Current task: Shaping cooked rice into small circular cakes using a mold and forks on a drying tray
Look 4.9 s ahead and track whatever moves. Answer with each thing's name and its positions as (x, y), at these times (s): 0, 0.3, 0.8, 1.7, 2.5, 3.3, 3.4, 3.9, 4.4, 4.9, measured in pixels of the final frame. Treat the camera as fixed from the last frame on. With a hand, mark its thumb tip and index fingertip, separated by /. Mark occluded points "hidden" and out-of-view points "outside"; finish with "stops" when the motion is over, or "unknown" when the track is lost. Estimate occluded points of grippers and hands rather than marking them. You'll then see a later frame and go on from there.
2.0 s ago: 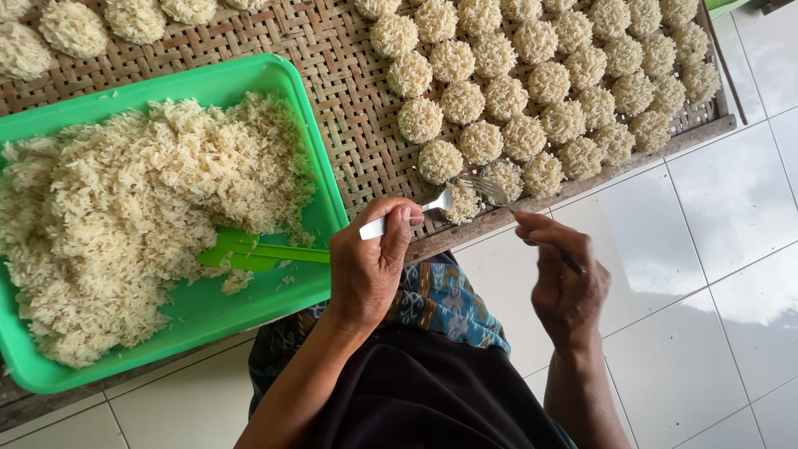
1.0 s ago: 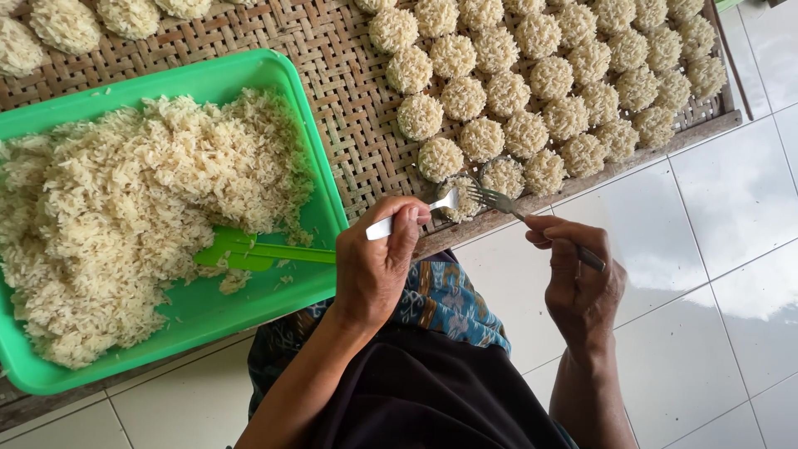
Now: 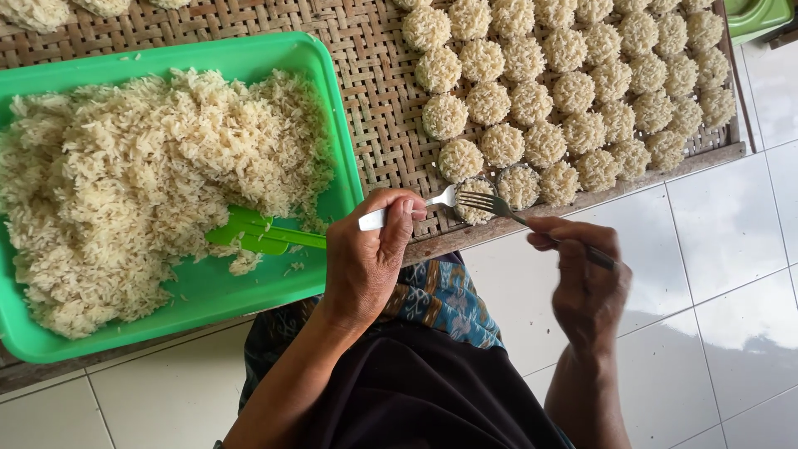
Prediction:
metal fork: (410, 208) (414, 216) (426, 220) (450, 231) (455, 230) (437, 225) (439, 228) (432, 226) (424, 224) (399, 216)
metal fork: (535, 228) (555, 226) (559, 225) (566, 248) (571, 243) (556, 243) (554, 242) (542, 242) (570, 249) (540, 232)
left hand: (404, 202)/(419, 207) (418, 213)/(421, 214) (426, 217)/(431, 219) (453, 229)/(456, 229) (452, 224)/(464, 228) (434, 218)/(448, 225) (436, 220)/(448, 228) (428, 220)/(442, 227) (424, 217)/(438, 225) (390, 208)/(410, 218)
right hand: (567, 229)/(550, 235) (592, 235)/(584, 228) (594, 229)/(588, 224) (586, 248)/(585, 244) (596, 242)/(579, 247) (591, 251)/(571, 253) (586, 247)/(571, 252) (567, 249)/(553, 251) (576, 239)/(570, 242) (559, 229)/(554, 235)

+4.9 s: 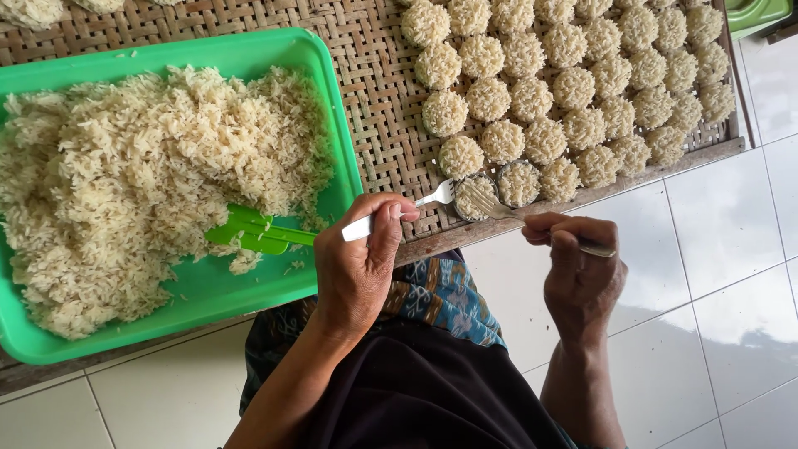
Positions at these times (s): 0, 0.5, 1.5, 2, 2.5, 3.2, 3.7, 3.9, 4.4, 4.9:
metal fork: (400, 211) (399, 211) (446, 210) (439, 205) (426, 206) (398, 206) (406, 207) (415, 209) (433, 219) (447, 226)
metal fork: (541, 227) (546, 223) (559, 212) (558, 213) (562, 216) (532, 219) (532, 229) (553, 235) (562, 238) (584, 227)
left hand: (391, 203)/(411, 213) (390, 205)/(409, 213) (448, 203)/(459, 209) (435, 198)/(448, 204) (428, 199)/(441, 203) (388, 197)/(408, 205) (397, 201)/(417, 209) (407, 204)/(425, 212) (427, 211)/(445, 220) (444, 219)/(455, 227)
right hand: (561, 224)/(556, 230) (571, 215)/(561, 222) (583, 216)/(573, 217) (584, 221)/(572, 221) (594, 228)/(579, 226) (560, 238)/(549, 231) (554, 241)/(544, 240) (582, 244)/(567, 243) (598, 243)/(580, 247) (622, 235)/(603, 235)

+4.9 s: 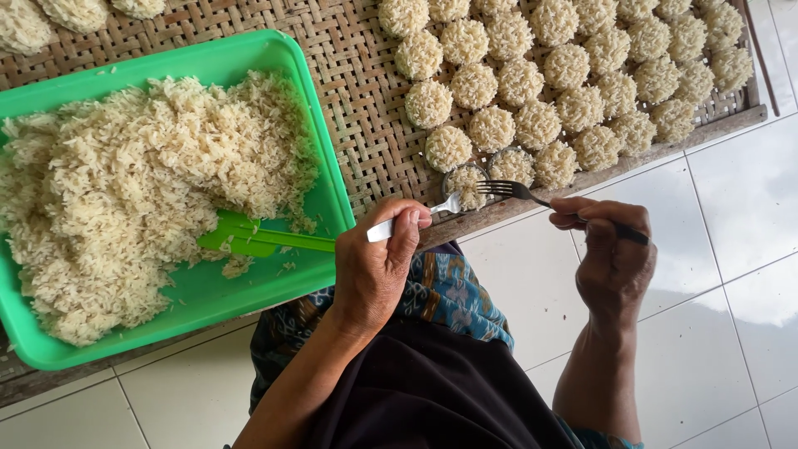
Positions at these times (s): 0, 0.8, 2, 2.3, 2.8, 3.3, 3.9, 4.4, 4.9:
metal fork: (415, 217) (422, 223) (403, 207) (417, 217) (426, 224) (353, 265) (109, 306) (104, 294) (115, 294)
metal fork: (561, 210) (558, 195) (529, 214) (554, 221) (560, 213) (346, 200) (106, 381) (100, 366) (111, 365)
green plastic spatula: (273, 237) (273, 237) (273, 237) (273, 237) (273, 237) (273, 237) (229, 261) (323, 237) (223, 221)
left hand: (410, 210)/(424, 217) (419, 216)/(433, 223) (399, 199)/(416, 206) (420, 216)/(426, 215) (429, 222)/(434, 224) (376, 272)/(334, 229) (95, 353)/(124, 321) (101, 336)/(109, 321) (113, 336)/(121, 320)
right hand: (598, 215)/(582, 216) (595, 195)/(577, 202) (554, 210)/(542, 217) (590, 227)/(581, 218) (586, 213)/(582, 210) (419, 272)/(425, 280) (250, 281)/(242, 266) (361, 246)/(353, 233) (262, 223)/(242, 212)

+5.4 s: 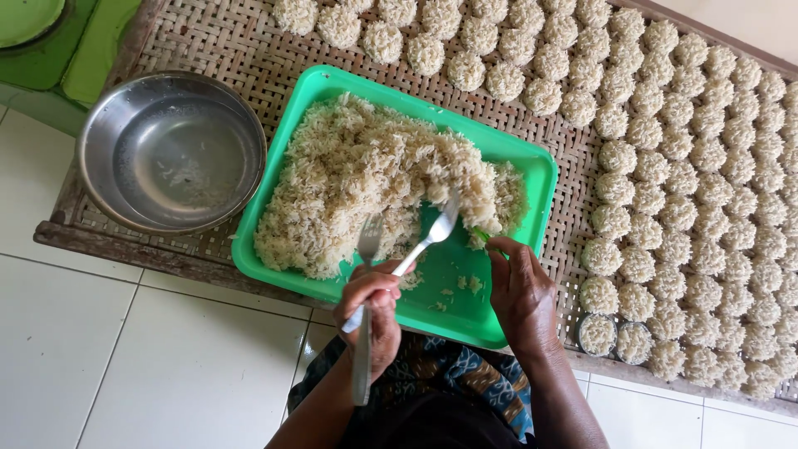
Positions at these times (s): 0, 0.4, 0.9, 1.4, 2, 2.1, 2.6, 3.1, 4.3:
metal fork: (405, 264) (449, 268) (446, 263) (447, 266) (447, 270) stops
metal fork: (364, 309) (409, 311) (404, 307) (407, 307) (409, 311) stops
green plastic spatula: (490, 242) (520, 222) (483, 254) stops
left hand: (383, 293)/(395, 280) (430, 297)/(442, 290) (423, 292)/(429, 280) (427, 289)/(432, 281) (430, 292)/(433, 285) (430, 293)/(433, 284) (433, 293)/(434, 285) stops
right hand: (492, 256)/(496, 242) (537, 243)/(533, 236) (520, 223)/(512, 219) (526, 178)/(518, 169) (529, 178)/(518, 176) (515, 180)/(508, 177) (504, 190)/(514, 188) (526, 192)/(530, 197) (537, 186)/(537, 188)

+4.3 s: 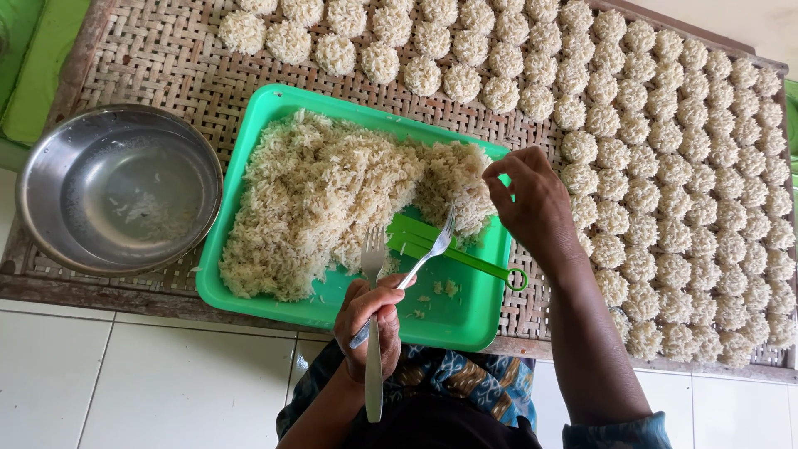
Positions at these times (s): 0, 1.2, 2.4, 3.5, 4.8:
pinch of cooked rice: hidden hidden (497, 190) (633, 339) (621, 333)
right hand: (490, 180)/(491, 181) (544, 155)/(525, 161) (502, 188)/(503, 188) (659, 349)/(644, 338) (648, 344)/(656, 337)

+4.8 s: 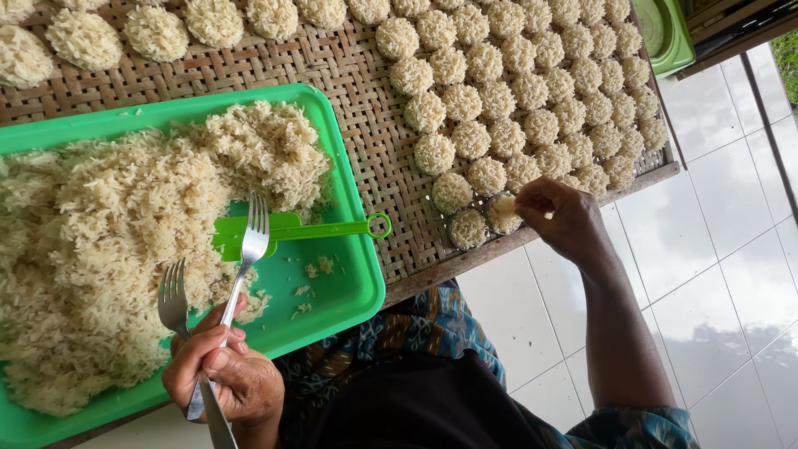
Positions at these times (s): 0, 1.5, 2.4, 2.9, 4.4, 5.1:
metal fork: (232, 303) (204, 315) (206, 315) (221, 309) (253, 308) (511, 270)
metal fork: (199, 372) (187, 386) (190, 384) (197, 386) (225, 389) (582, 324)
pinch of cooked rice: hidden hidden (290, 166) (438, 184) (462, 235) (462, 235)
left hand: (210, 345)/(212, 332) (199, 349)/(201, 336) (205, 347)/(198, 337) (201, 354)/(209, 340) (228, 347)/(233, 342) (506, 306)/(516, 265)
right hand: (517, 212)/(521, 203) (288, 187)/(260, 151) (286, 182)/(262, 162) (449, 196)/(426, 183) (476, 230)/(486, 228) (600, 363)/(571, 368)

